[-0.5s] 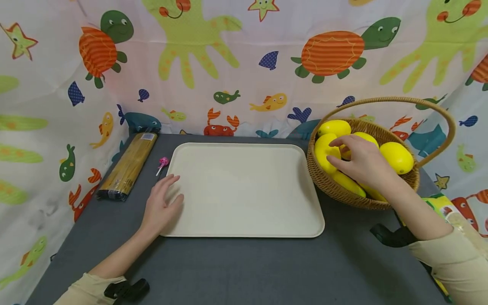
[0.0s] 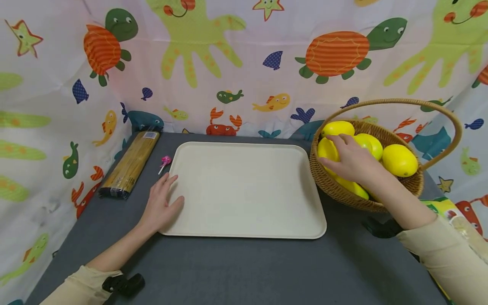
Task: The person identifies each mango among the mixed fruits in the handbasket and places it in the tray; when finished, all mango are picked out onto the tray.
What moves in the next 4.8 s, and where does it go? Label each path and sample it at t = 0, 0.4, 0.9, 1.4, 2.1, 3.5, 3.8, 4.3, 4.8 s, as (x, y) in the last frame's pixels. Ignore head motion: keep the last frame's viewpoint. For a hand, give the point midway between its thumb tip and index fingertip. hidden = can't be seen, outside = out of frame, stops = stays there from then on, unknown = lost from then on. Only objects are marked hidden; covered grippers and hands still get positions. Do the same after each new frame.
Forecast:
yellow mango: (327, 153) (328, 155) (335, 150) (318, 154) (243, 165) (198, 163) stops
right hand: (324, 148) (323, 147) (332, 140) (319, 144) (246, 156) (203, 154) (203, 155) (205, 155) (212, 158)

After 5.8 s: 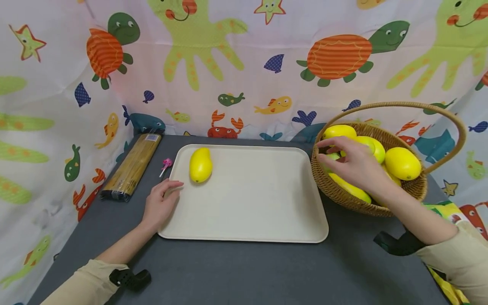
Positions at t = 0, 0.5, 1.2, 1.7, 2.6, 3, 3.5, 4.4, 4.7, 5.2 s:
yellow mango: (361, 147) (358, 150) (359, 149) (365, 146) (270, 167) (244, 167) (233, 166) stops
right hand: (318, 153) (355, 142) (356, 144) (370, 137) (281, 154) (253, 154) (243, 152) (237, 152) stops

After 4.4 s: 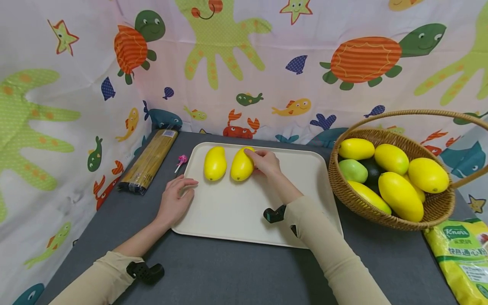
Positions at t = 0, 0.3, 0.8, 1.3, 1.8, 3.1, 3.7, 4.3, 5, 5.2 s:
yellow mango: (429, 175) (429, 175) (429, 175) (429, 175) (429, 175) (425, 173) (428, 169) (373, 168) (299, 166) (290, 166)
right hand: (252, 152) (253, 153) (253, 153) (260, 154) (284, 167) (418, 172) (419, 167) (371, 168) (299, 165) (290, 164)

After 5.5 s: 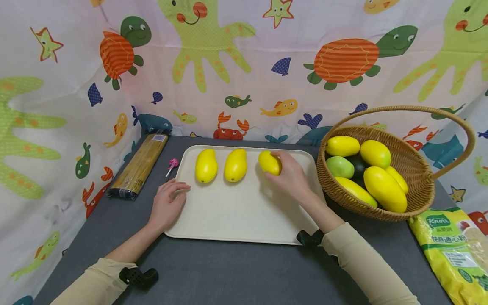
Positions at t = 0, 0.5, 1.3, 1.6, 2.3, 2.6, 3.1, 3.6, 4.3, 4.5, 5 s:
yellow mango: (385, 189) (385, 189) (385, 189) (385, 189) (385, 189) (385, 189) (385, 189) (385, 189) (385, 189) (385, 189) (380, 176)
right hand: (270, 163) (266, 163) (266, 166) (266, 167) (265, 167) (266, 168) (277, 171) (329, 168) (367, 175) (367, 177) (368, 162)

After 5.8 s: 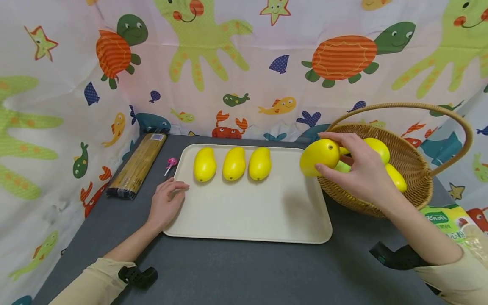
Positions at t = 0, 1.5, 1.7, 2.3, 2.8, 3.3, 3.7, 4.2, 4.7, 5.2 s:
yellow mango: (319, 158) (287, 167) stops
yellow mango: (343, 148) (343, 148) (343, 148) (343, 148) (343, 148) (343, 148) (343, 148) (343, 148) (338, 141) (336, 141)
right hand: (319, 152) (281, 176) (283, 172) (285, 167) (284, 168) (284, 169) (299, 166) (342, 144) (332, 141) (329, 142)

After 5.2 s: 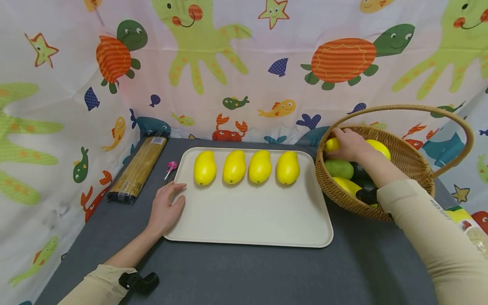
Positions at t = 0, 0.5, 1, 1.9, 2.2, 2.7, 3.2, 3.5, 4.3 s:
yellow mango: (336, 143) (348, 141) (355, 144) (263, 193) (228, 203) (201, 208) (197, 214) stops
left hand: (188, 190) (187, 190) (187, 189) (184, 182) stops
right hand: (329, 145) (335, 145) (352, 141) (266, 194) (229, 206) (204, 214) (197, 225) stops

